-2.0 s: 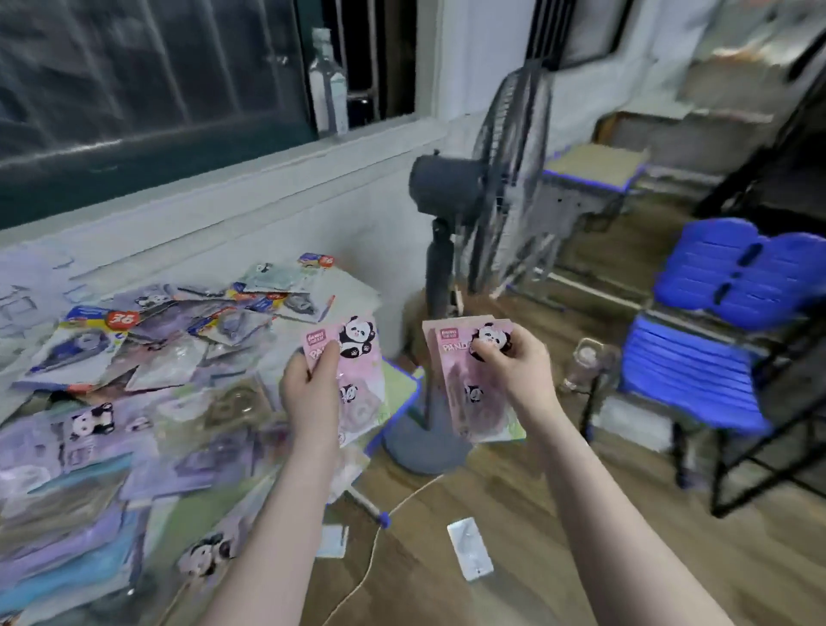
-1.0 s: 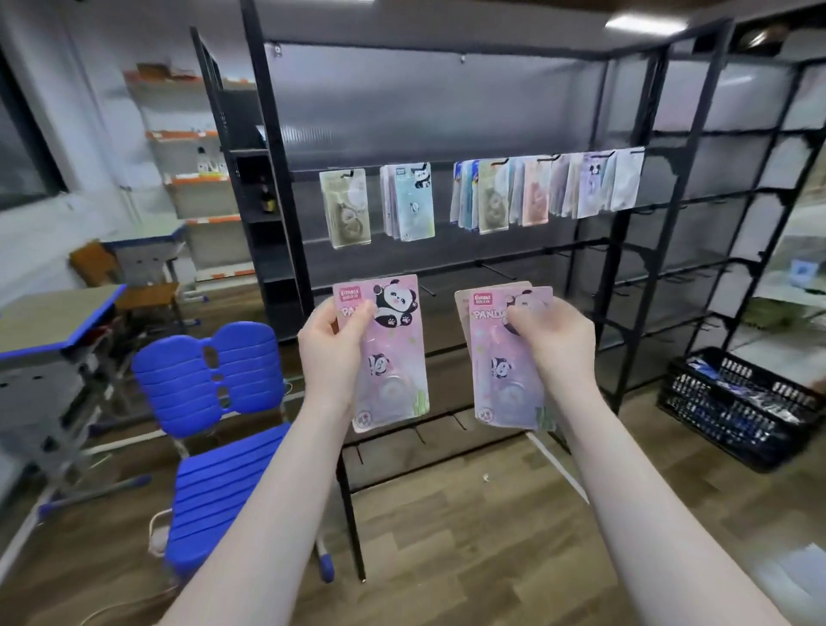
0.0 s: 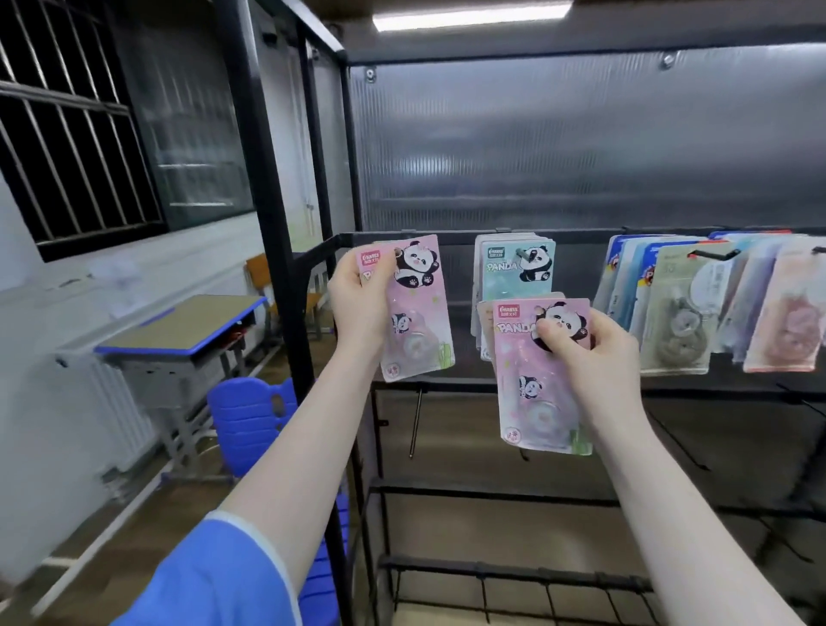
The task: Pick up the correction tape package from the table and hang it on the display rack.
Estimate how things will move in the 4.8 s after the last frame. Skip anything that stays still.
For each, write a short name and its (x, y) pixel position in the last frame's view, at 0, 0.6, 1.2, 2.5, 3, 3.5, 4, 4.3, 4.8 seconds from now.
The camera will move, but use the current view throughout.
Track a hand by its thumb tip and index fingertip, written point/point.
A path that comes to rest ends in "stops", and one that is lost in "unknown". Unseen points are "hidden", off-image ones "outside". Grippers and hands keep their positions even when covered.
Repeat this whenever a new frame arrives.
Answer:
pink panda correction tape package: (410, 307) (403, 299) (403, 285) hidden hidden hidden hidden hidden hidden
peach correction tape package: (487, 336) (464, 351) (410, 387) (408, 302) (406, 303) (406, 303) (406, 303) (406, 303) hidden
pink panda correction tape package: (543, 376) (523, 370) (464, 390) (535, 361) (541, 316) (504, 306) (518, 303) (518, 303) hidden
left hand: (388, 256)/(390, 254) (371, 264)/(349, 264) (408, 323)/(416, 316) (386, 249)/(373, 240) (394, 347)/(378, 302) (425, 428)/(400, 375) (427, 515)/(391, 458) outside/(179, 612) unknown
right hand: (543, 319)/(544, 321) (526, 318)/(524, 304) (457, 344)/(448, 331) (535, 300)/(535, 299) (549, 241)/(546, 244) (540, 251)/(543, 246) (515, 407)/(528, 359) outside/(371, 547) unknown

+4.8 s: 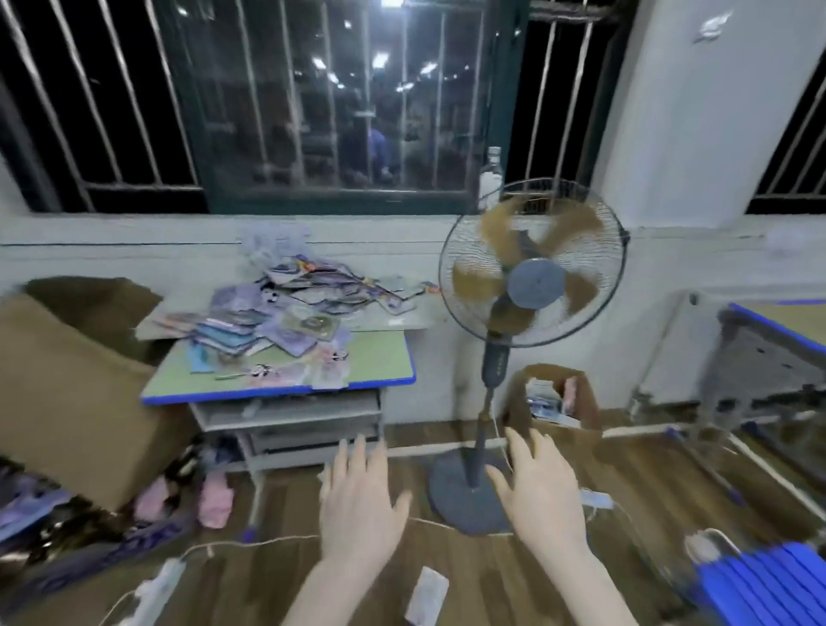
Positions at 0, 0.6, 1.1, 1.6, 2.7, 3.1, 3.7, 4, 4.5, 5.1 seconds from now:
pink panda correction tape package: hidden (281, 371) (281, 371) (281, 367) (269, 375) (262, 372) (266, 367) (254, 390) (258, 386) (254, 382)
pink panda correction tape package: hidden (331, 372) (331, 372) (335, 369) (312, 341) (322, 344) (327, 346) (332, 347) (302, 339) (280, 349)
olive correction tape package: hidden (309, 322) (309, 322) (309, 322) (329, 343) (337, 352) (337, 358) (342, 360) (319, 350) (301, 358)
purple correction tape package: hidden (278, 335) (278, 335) (278, 335) (278, 335) (278, 335) (278, 335) (278, 335) (278, 335) (278, 317)
left hand: (409, 472)/(379, 420) (296, 366)/(276, 350) (292, 379)/(288, 360) (295, 374)/(286, 359) (291, 369)/(273, 366) (278, 361)/(270, 364) (280, 356)/(276, 361) (268, 371)/(258, 383) (270, 375)/(264, 378) (266, 371)/(264, 368)
right hand: (490, 502)/(512, 459) (343, 356)/(357, 347) (321, 360)/(344, 357) (333, 357)/(340, 356) (304, 331)/(318, 320) (317, 333)/(325, 328) (323, 334)/(335, 329) (328, 335)/(340, 331) (299, 330)/(305, 329) (274, 336)/(286, 337)

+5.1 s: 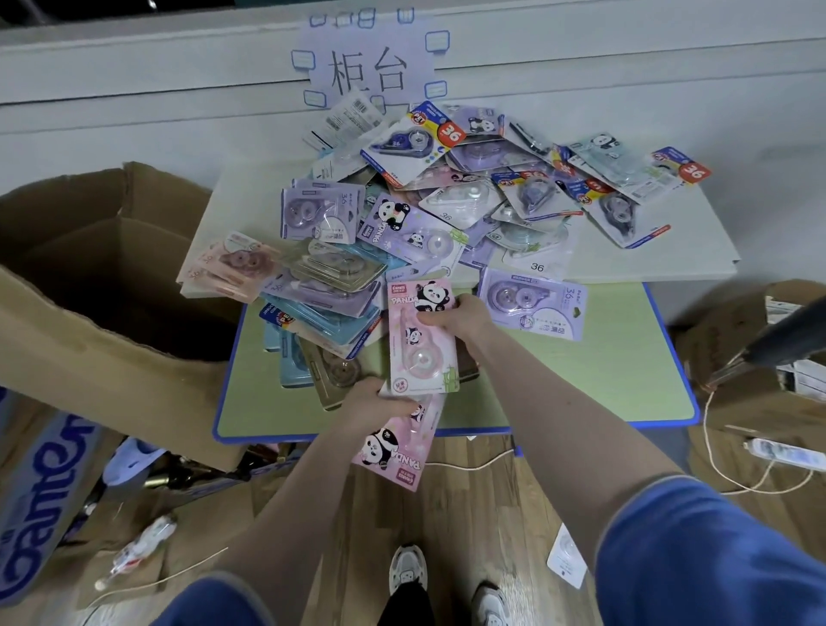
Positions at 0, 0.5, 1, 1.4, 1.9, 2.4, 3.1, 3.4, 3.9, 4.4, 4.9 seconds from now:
pink panda correction tape package: (401, 436) (424, 402) outside hidden hidden hidden hidden hidden hidden hidden hidden
pink panda correction tape package: (423, 336) (519, 338) outside hidden hidden hidden hidden hidden hidden hidden hidden
purple correction tape package: (416, 275) (529, 263) outside hidden hidden hidden hidden hidden hidden hidden hidden
left hand: (416, 405)/(410, 396) (450, 407)/(437, 389) outside unknown
right hand: (414, 320)/(430, 309) (528, 326)/(534, 314) outside unknown

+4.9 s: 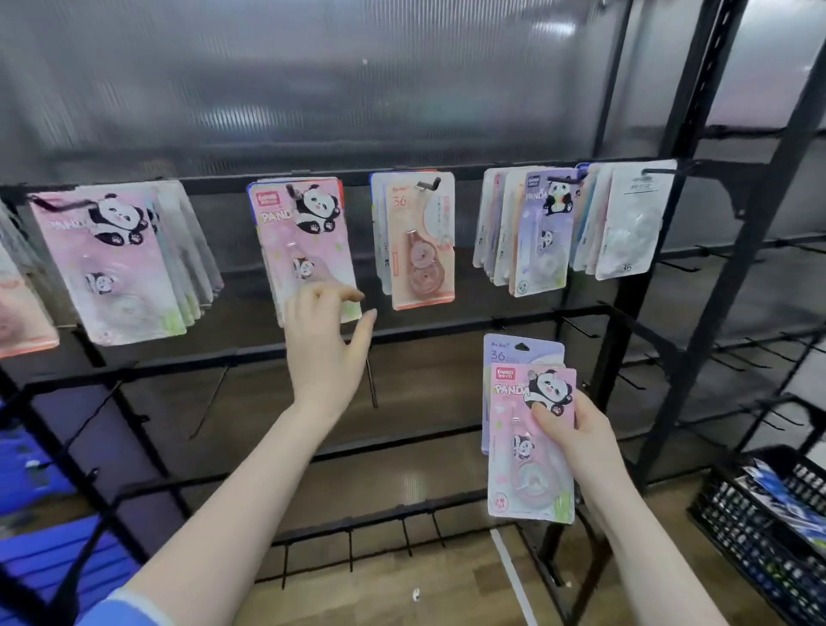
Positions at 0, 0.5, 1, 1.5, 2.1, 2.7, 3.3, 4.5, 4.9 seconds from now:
pink panda correction tape package: (532, 441) (700, 449) (694, 433) (671, 421) (676, 418) (673, 412) (624, 410) (578, 352) (571, 339)
olive correction tape package: hidden (648, 421) (653, 421) (635, 406) (644, 403) (638, 402) (599, 404) (526, 343) (522, 344)
purple correction tape package: (516, 354) (701, 360) (686, 358) (630, 361) (603, 350) (610, 332) (608, 321) stops
left hand: (364, 311)/(354, 302) (632, 368)/(619, 349) (653, 358)/(660, 362) (595, 343)/(604, 347) (575, 333)/(580, 333) (572, 352)/(573, 351) (584, 381)/(593, 376) (500, 331)/(501, 334) (498, 333)/(482, 327)
right hand: (528, 401)/(531, 390) (696, 412)/(678, 399) (691, 407)/(683, 399) (672, 404)/(673, 406) (672, 400)/(673, 403) (667, 392)/(668, 387) (620, 386)/(616, 389) (580, 329)/(580, 330) (595, 331)/(595, 320)

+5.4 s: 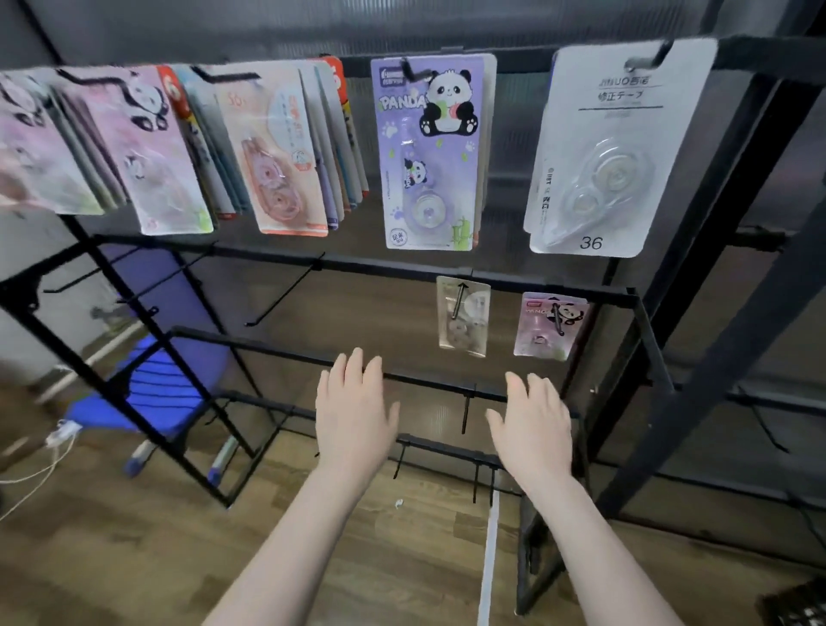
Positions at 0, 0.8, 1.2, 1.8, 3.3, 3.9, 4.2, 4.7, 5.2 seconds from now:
left hand: (398, 396)/(372, 351) outside outside outside outside outside outside outside outside
right hand: (492, 401)/(513, 364) outside outside outside outside outside outside outside outside

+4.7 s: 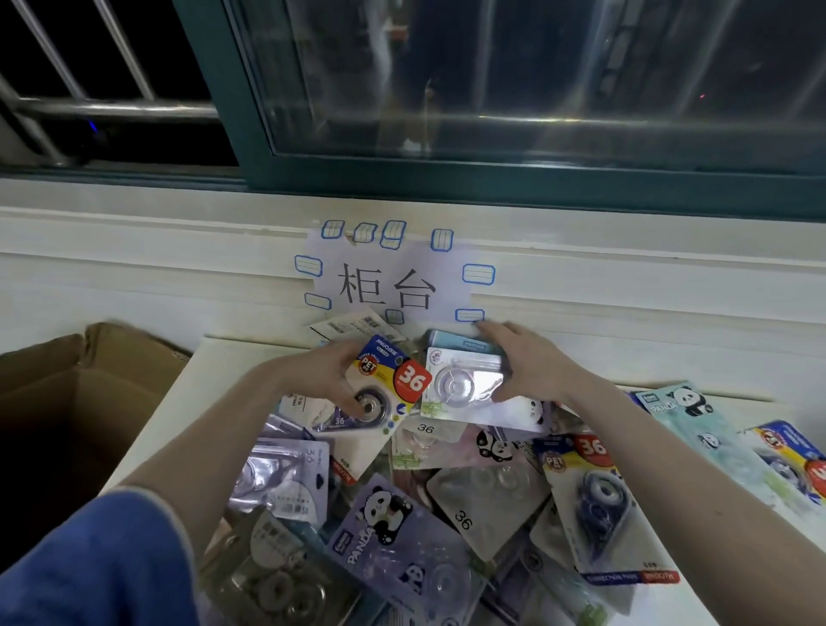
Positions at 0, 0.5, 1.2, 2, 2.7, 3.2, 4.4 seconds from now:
blue and yellow 36 correction tape package: (372, 403) (363, 392) (399, 389) outside hidden hidden hidden
purple panda correction tape package: (480, 391) (494, 405) (525, 426) outside hidden hidden hidden
light blue correction tape package: (462, 342) (478, 346) (529, 361) (683, 569) hidden hidden hidden
left hand: (365, 417)/(383, 364) (368, 404)/(373, 361) (409, 390)/(392, 352) (389, 524)/(370, 475) unknown
right hand: (495, 399)/(477, 324) (507, 402)/(484, 335) (549, 422)/(554, 371) outside/(695, 586) unknown

